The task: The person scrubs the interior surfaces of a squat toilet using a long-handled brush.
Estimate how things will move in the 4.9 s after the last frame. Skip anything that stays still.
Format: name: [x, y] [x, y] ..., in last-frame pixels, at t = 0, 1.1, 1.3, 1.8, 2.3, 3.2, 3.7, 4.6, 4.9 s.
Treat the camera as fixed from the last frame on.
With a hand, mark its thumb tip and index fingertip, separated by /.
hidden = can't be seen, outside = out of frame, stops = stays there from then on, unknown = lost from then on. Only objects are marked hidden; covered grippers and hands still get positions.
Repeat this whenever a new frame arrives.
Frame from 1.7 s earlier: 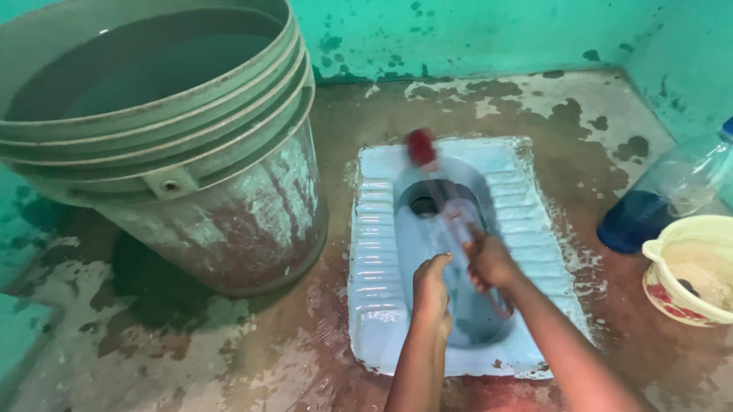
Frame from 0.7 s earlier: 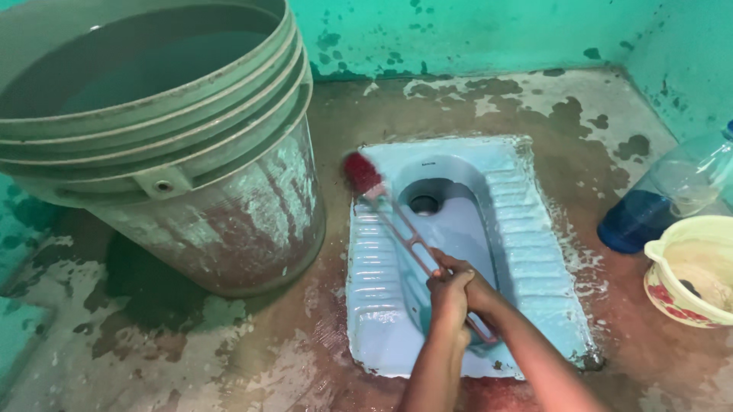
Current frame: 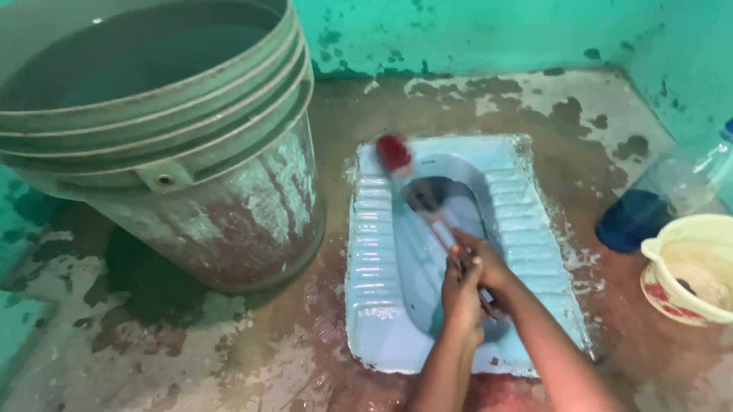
long pink toilet brush with red bristles: [435, 221] [466, 251] [469, 237] [459, 229] [473, 241] [462, 249] [508, 209] [461, 227] [456, 226]
left hand: [473, 262]/[461, 247] [472, 269]/[456, 259] [472, 265]/[452, 252] [472, 258]/[444, 235] [478, 261]/[440, 230] [475, 268]/[474, 229] [518, 220]/[510, 205] [486, 237]/[465, 227] [478, 242]/[458, 228]
right hand: [451, 253]/[446, 236] [498, 280]/[488, 258] [495, 265]/[491, 243] [490, 265]/[485, 229] [532, 273]/[497, 241] [532, 293]/[489, 244] [600, 240]/[595, 230] [568, 272]/[528, 246] [558, 272]/[522, 249]

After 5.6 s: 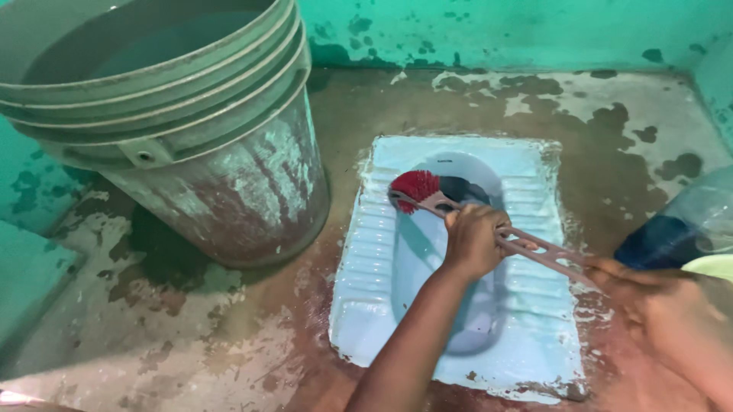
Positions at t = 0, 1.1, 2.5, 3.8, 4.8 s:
long pink toilet brush with red bristles: [502, 235] [484, 251] [461, 249] [501, 268] [500, 271]
left hand: [531, 250]/[505, 237] [505, 268]/[485, 252] [488, 266]/[461, 252] [537, 285]/[511, 271] [535, 287]/[502, 272]
right hand: [638, 312]/[598, 272] [610, 325]/[561, 285] [570, 323]/[524, 287] [612, 345]/[583, 306] [646, 352]/[594, 318]

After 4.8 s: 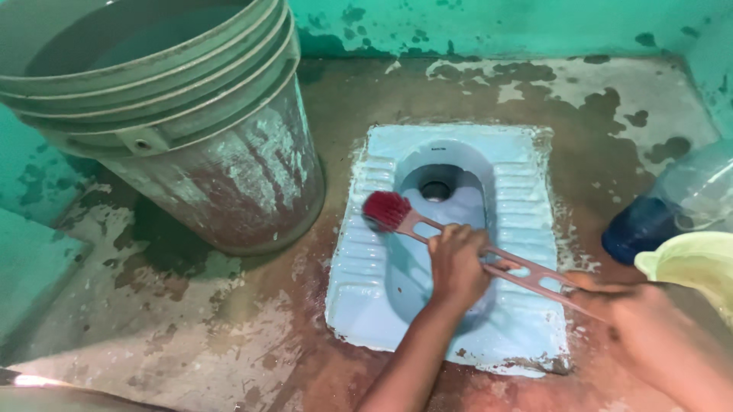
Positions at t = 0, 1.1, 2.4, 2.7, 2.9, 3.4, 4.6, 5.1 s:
long pink toilet brush with red bristles: [481, 253] [492, 270] [475, 263] [492, 267] [444, 262] [449, 270] [475, 295] [484, 306]
left hand: [514, 267]/[483, 254] [515, 286]/[496, 264] [484, 277]/[464, 257] [495, 272]/[478, 259] [439, 271]/[433, 256] [451, 277]/[437, 264] [476, 299]/[456, 292] [484, 308]/[464, 304]
right hand: [616, 327]/[570, 296] [577, 317]/[534, 289] [699, 276]/[685, 314] [716, 280]/[704, 309] [634, 279]/[628, 316] [648, 275]/[641, 309] [680, 263]/[672, 292] [684, 261]/[674, 294]

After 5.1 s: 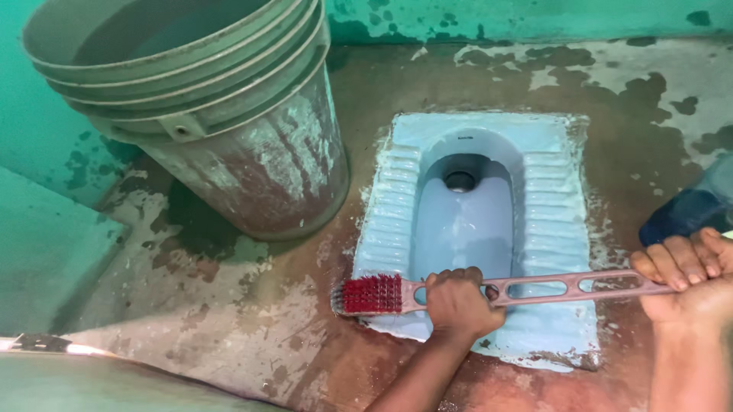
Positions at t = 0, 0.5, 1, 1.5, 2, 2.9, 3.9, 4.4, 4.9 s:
long pink toilet brush with red bristles: [499, 292] [483, 275] [500, 268] [518, 277] [527, 271] [467, 245] [499, 242] [500, 246] [507, 251]
left hand: [499, 294]/[479, 290] [485, 281]/[464, 270] [500, 280]/[488, 257] [517, 284]/[502, 266] [524, 281]/[510, 263] [474, 245]/[459, 235] [494, 244]/[489, 227] [499, 249]/[482, 240] [503, 261]/[491, 241]
right hand: [717, 249]/[703, 283] [698, 247]/[687, 285] [715, 269]/[700, 306] outside/[720, 312] outside/[727, 302] [664, 266]/[652, 284] [674, 281]/[675, 301] [696, 286]/[678, 308] outside/[723, 293]

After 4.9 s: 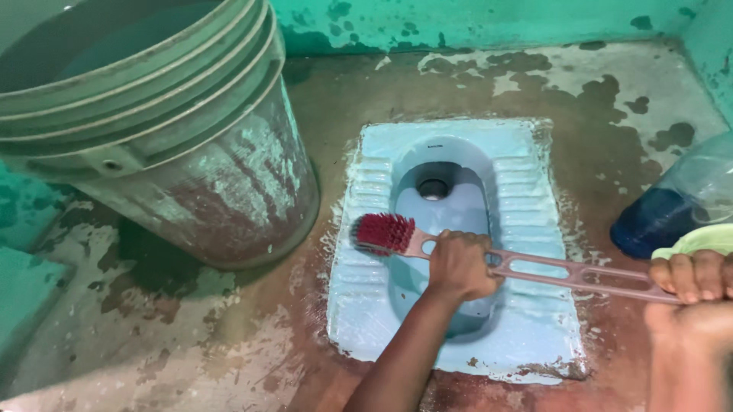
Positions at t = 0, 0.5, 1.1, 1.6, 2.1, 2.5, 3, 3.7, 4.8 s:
long pink toilet brush with red bristles: [499, 263] [505, 266] [502, 277] [476, 274] [465, 284] [534, 300] [541, 299] [493, 265] [478, 253]
left hand: [496, 274]/[482, 254] [504, 270]/[491, 259] [497, 280]/[484, 265] [474, 274]/[458, 269] [465, 279]/[449, 279] [523, 303]/[507, 294] [533, 296]/[509, 291] [489, 269]/[473, 258] [476, 256]/[461, 247]
right hand: outside/[717, 298] outside outside [688, 282]/[687, 311] [675, 278]/[677, 302] outside outside unknown

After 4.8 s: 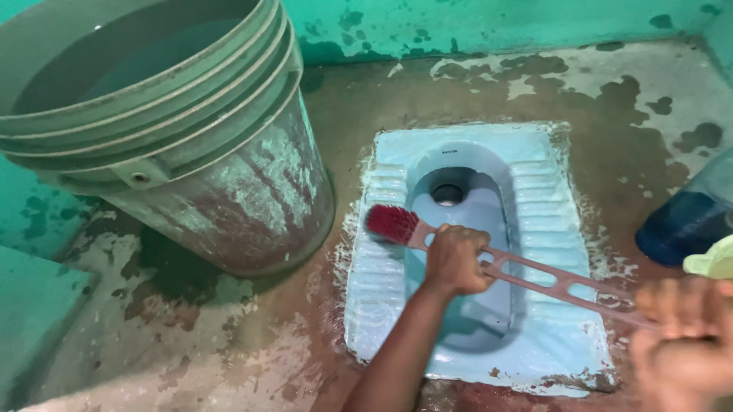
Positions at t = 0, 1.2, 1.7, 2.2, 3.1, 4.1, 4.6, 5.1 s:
long pink toilet brush with red bristles: [496, 262] [485, 279] [448, 234] [381, 183] [388, 218] [395, 237] [405, 229] [386, 212]
left hand: [494, 264]/[478, 255] [520, 300]/[528, 280] [484, 267]/[477, 244] [439, 244]/[398, 191] [426, 245]/[411, 209] [447, 250]/[432, 233] [452, 247]/[433, 237] [434, 240]/[414, 203]
right hand: [713, 302]/[699, 329] [535, 308]/[540, 317] [516, 370]/[517, 374] [446, 206]/[445, 245] [440, 261]/[445, 306] [512, 266]/[507, 315] [485, 291]/[477, 319] [454, 249]/[455, 289]

